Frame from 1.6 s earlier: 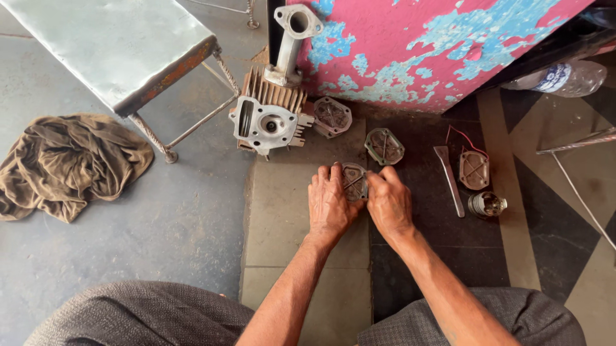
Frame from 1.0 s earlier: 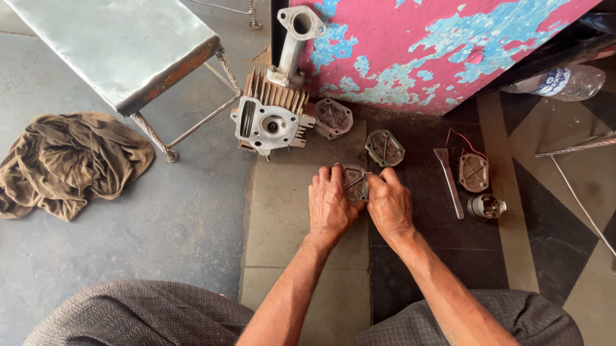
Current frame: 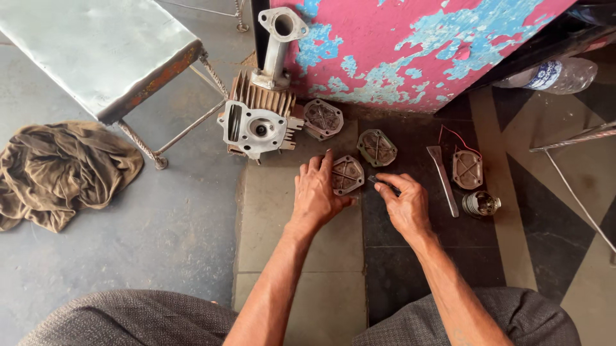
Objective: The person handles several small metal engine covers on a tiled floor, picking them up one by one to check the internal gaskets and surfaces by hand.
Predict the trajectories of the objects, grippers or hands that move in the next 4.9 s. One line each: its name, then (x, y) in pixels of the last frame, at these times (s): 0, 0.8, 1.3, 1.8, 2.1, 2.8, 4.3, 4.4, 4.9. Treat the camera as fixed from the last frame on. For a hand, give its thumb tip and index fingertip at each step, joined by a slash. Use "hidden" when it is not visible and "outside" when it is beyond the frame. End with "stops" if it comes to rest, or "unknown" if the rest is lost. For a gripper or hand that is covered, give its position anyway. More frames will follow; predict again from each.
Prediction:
small scraper blade: (373, 180) (364, 182) (364, 179) (366, 180) (367, 179) (365, 179) hidden hidden (396, 166)
right hand: (377, 186)/(379, 176) (368, 187)/(366, 178) (367, 186)/(365, 176) (370, 187)/(367, 176) (373, 185)/(367, 175) (371, 185)/(367, 175) (394, 184)/(388, 178) (391, 189)/(387, 177) (386, 167)/(384, 165)

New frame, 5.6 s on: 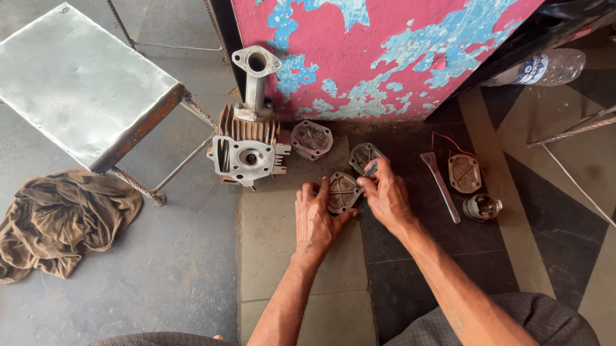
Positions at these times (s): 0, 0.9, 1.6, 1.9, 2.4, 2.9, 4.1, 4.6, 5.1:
right hand: (360, 180)/(370, 168) (361, 179)/(371, 172) (360, 180)/(370, 173) (360, 181)/(369, 173) (360, 181)/(369, 173) (361, 179)/(370, 172) (361, 179)/(367, 173) (358, 184)/(364, 174) (356, 187)/(362, 179)

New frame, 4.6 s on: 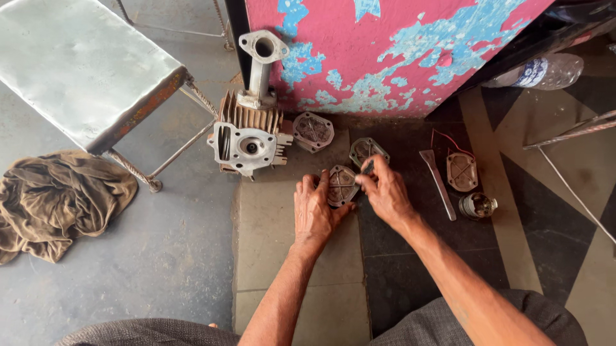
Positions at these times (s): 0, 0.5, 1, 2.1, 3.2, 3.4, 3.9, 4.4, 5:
small scraper blade: (367, 173) (366, 174) (366, 171) (367, 172) (379, 177) (381, 177) (377, 176) (371, 178) (369, 179)
right hand: (358, 176)/(365, 167) (357, 180)/(364, 172) (358, 175)/(364, 167) (359, 177)/(365, 168) (365, 179)/(376, 176) (367, 178)/(377, 176) (363, 180)/(375, 175) (361, 181)/(369, 176) (359, 185)/(366, 178)

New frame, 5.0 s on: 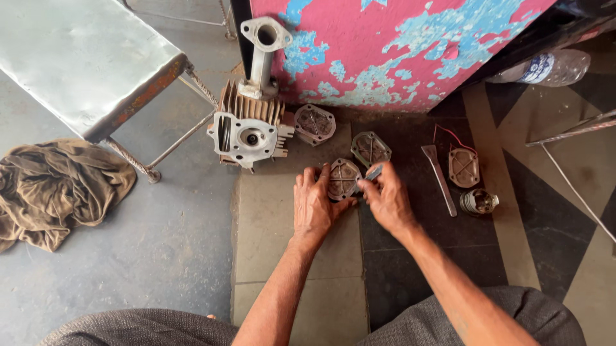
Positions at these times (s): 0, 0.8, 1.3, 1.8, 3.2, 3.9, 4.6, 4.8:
small scraper blade: (372, 175) (374, 175) (374, 176) (375, 177) (365, 184) stops
right hand: (361, 181)/(368, 174) (362, 180)/(371, 173) (362, 182)/(370, 174) (362, 184)/(370, 177) (354, 190)/(363, 182) stops

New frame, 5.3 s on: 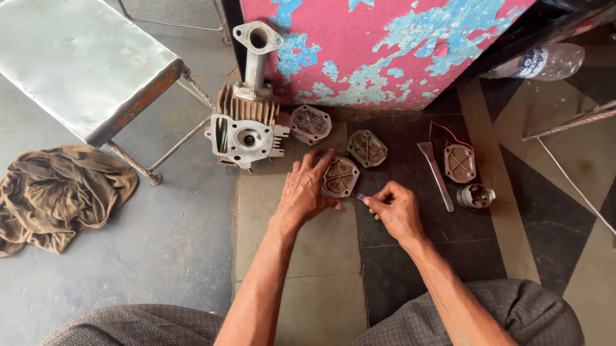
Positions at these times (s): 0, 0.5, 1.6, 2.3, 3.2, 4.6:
left hand: (336, 211)/(331, 151) (352, 211)/(325, 165) (352, 204)/(326, 166) (352, 205)/(325, 168) (349, 203)/(324, 169) (347, 204)/(322, 168)
right hand: (365, 199)/(374, 200) (370, 195)/(369, 186) (363, 193)/(360, 184) (369, 194)/(369, 186) (362, 191)/(357, 182) (359, 186)/(356, 181)

